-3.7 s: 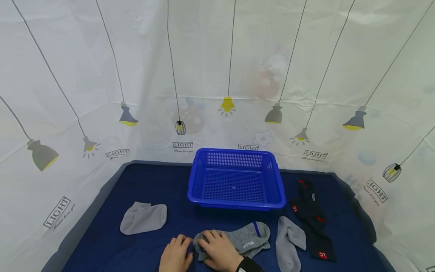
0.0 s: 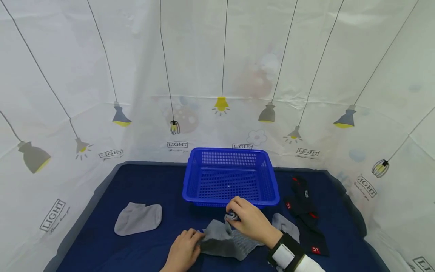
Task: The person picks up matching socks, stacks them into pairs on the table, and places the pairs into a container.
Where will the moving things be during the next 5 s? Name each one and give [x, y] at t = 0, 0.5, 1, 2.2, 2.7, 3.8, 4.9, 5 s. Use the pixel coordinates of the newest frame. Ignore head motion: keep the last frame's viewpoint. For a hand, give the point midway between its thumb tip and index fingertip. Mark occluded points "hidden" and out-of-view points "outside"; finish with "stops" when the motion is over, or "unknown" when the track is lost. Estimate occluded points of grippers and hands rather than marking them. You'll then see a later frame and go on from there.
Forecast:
heather gray sock with blue stripe: [217, 233] [229, 241] [233, 243] [237, 244] [236, 243] [234, 242] [230, 241] [230, 242]
right hand: [227, 212] [242, 222] [253, 231] [263, 235] [263, 239] [259, 227] stops

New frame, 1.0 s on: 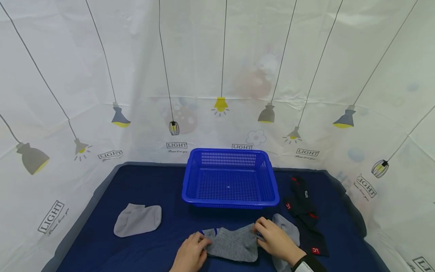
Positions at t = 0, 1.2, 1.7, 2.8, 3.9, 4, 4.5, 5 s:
left hand: [209, 242] [210, 236] [210, 237] [203, 241] [198, 237] stops
right hand: [253, 231] [263, 236] [263, 240] [259, 228] stops

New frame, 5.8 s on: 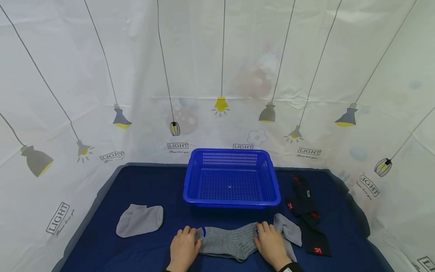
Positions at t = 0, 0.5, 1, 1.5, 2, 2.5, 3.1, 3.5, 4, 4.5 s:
heather gray sock with blue stripe: [230, 243] [229, 243] [229, 243] [229, 243] [231, 243] [233, 233] [235, 216] [234, 208] [235, 198] [234, 187]
heather gray sock with blue stripe: [230, 246] [229, 246] [229, 246] [229, 246] [230, 246] [233, 237] [235, 219] [234, 212] [235, 201] [234, 191]
left hand: [201, 232] [201, 235] [201, 235] [202, 236] [201, 234] [203, 225] [203, 207] [204, 200] [206, 190] [206, 180]
right hand: [254, 227] [254, 228] [254, 230] [254, 231] [255, 231] [260, 224] [263, 207] [263, 199] [262, 190] [261, 180]

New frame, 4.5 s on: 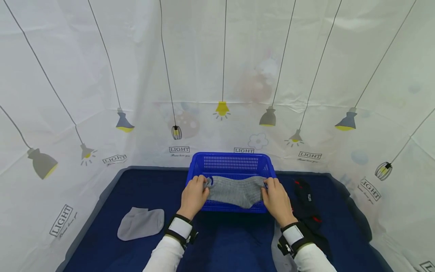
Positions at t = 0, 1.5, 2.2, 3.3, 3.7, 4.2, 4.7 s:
left hand: [207, 183] [212, 173] [212, 173] [212, 179] [211, 185] [212, 187] [215, 180]
right hand: [262, 183] [252, 173] [249, 174] [249, 180] [252, 184] [250, 184] [247, 181]

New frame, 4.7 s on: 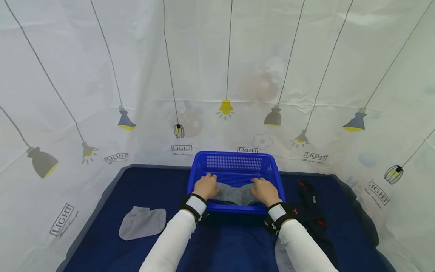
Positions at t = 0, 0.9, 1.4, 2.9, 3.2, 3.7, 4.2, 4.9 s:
plain light gray sock: [281, 253] [281, 253] [281, 253] [281, 253] [281, 253] [283, 244] [282, 252] [260, 249]
left hand: [217, 180] [217, 201] [214, 222] [212, 240] stops
right hand: [250, 182] [245, 205] [245, 227] [272, 233] [274, 232] [274, 232] [277, 238] [254, 231]

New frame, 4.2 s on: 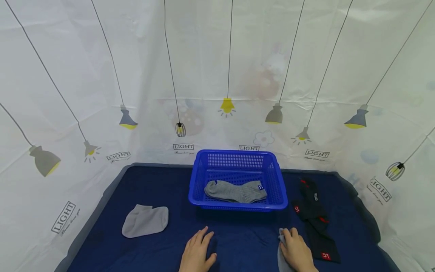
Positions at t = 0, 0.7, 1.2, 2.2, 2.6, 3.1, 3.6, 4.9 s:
plain light gray sock: [283, 249] [261, 246] [244, 245] [239, 242] [242, 241] [244, 239] [243, 238] [244, 234]
right hand: [279, 235] [255, 228] [240, 226] [238, 218] [250, 225] [252, 231] [247, 233] [264, 233]

